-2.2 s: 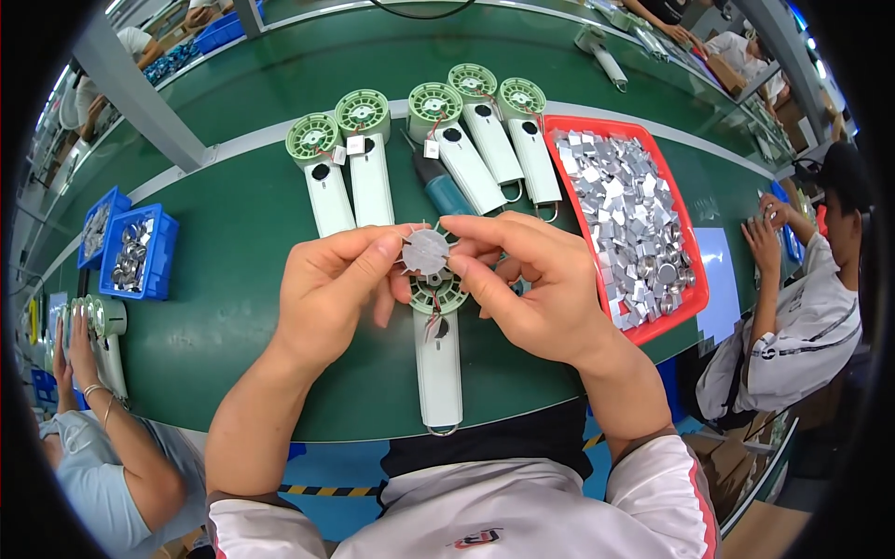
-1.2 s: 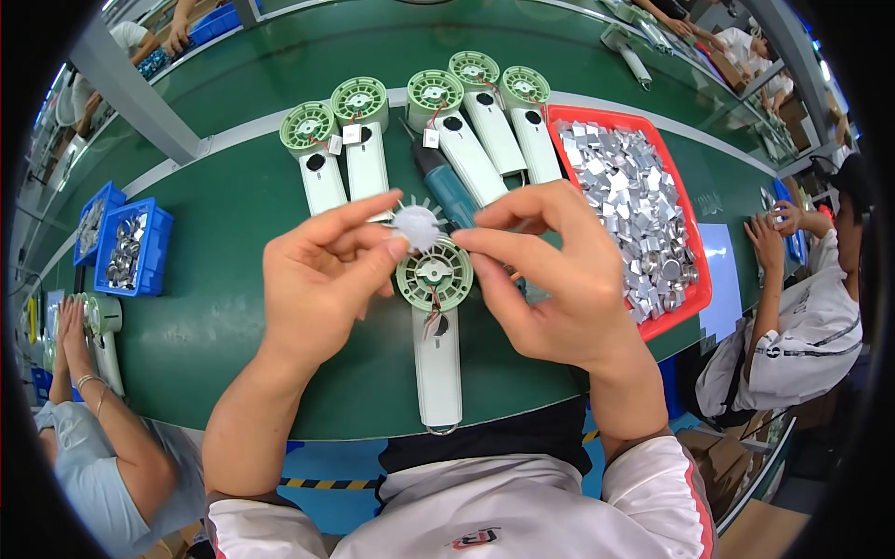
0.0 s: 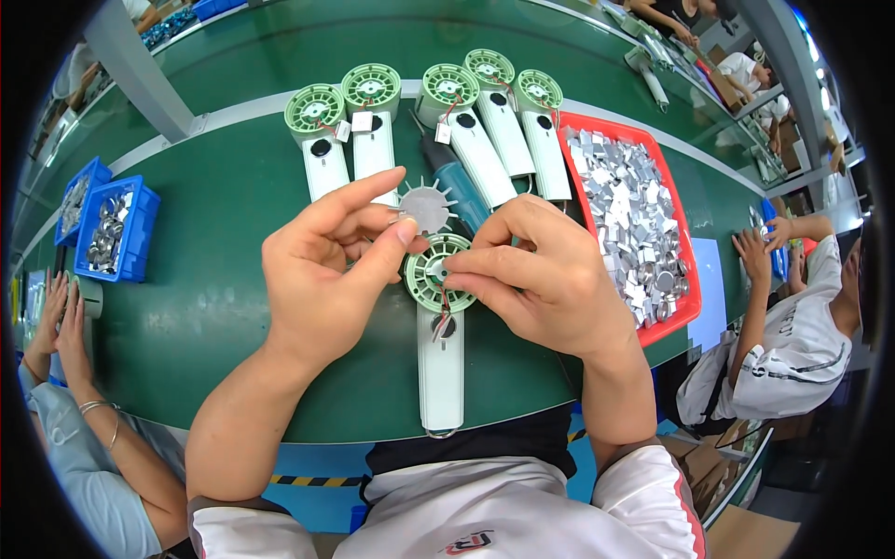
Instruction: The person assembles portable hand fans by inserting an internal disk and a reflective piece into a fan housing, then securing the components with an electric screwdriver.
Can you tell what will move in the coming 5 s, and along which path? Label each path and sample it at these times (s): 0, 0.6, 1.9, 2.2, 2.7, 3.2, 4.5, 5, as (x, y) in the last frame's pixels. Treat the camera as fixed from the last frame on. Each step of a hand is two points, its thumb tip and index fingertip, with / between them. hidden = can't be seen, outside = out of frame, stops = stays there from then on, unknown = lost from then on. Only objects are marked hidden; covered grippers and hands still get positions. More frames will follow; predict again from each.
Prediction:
round silver disk with spokes: (424, 210) (427, 210) (430, 211) (428, 212) (426, 212) (420, 213) (452, 263) (453, 262)
right hand: (459, 283)/(459, 262) (457, 283)/(451, 263) (449, 277)/(443, 264) (452, 278)/(445, 261) (450, 279)/(453, 264) (461, 260)/(467, 237) (466, 287)/(458, 253) (467, 292)/(464, 255)

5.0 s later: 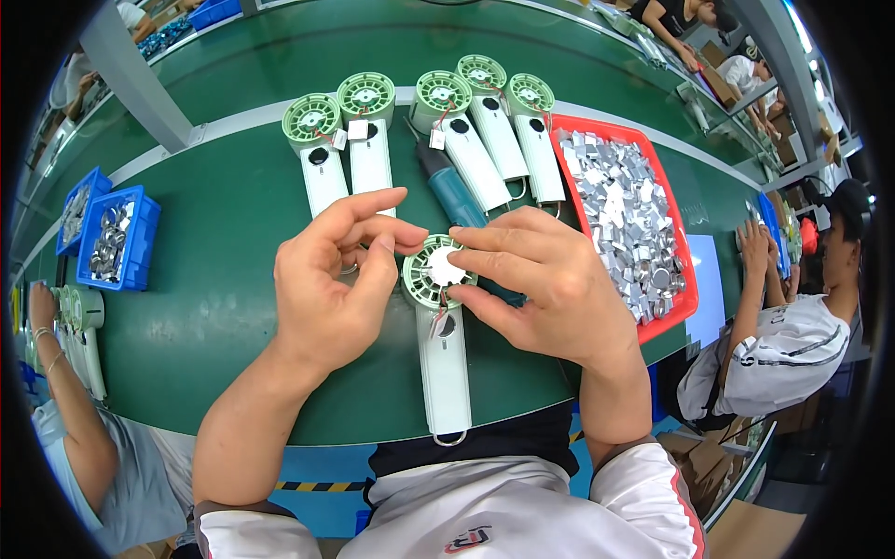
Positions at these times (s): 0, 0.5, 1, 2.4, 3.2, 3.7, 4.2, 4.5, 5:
round silver disk with spokes: (446, 266) (438, 269) stops
left hand: (382, 239)/(398, 194) (383, 241)/(396, 195) (378, 245)/(401, 204) (410, 292)/(427, 249) (397, 281)/(426, 255) (369, 310)/(423, 285) (402, 329)/(426, 287) (409, 329)/(431, 289) (403, 323)/(426, 288)
right hand: (460, 294)/(456, 258) (458, 300)/(450, 270) (463, 280)/(452, 260) (464, 294)/(457, 282) (481, 289)/(448, 284) (477, 292)/(448, 285) (482, 291)/(455, 281) (489, 287)/(461, 271) (485, 280)/(458, 274)

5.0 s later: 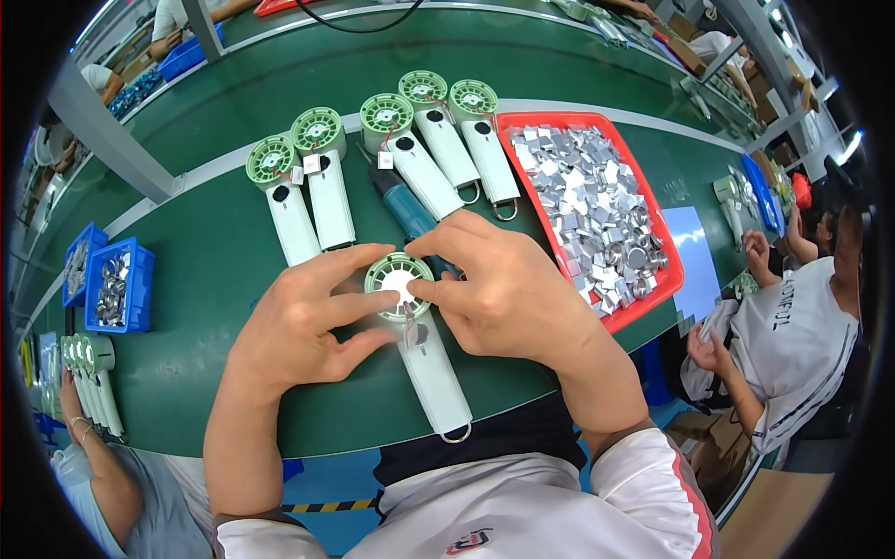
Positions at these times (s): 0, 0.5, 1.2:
left hand: (378, 336)/(392, 301) (388, 333)/(396, 300) (356, 318)/(373, 290)
right hand: (447, 286)/(417, 284) (448, 296)/(429, 288) (473, 347)/(468, 325)

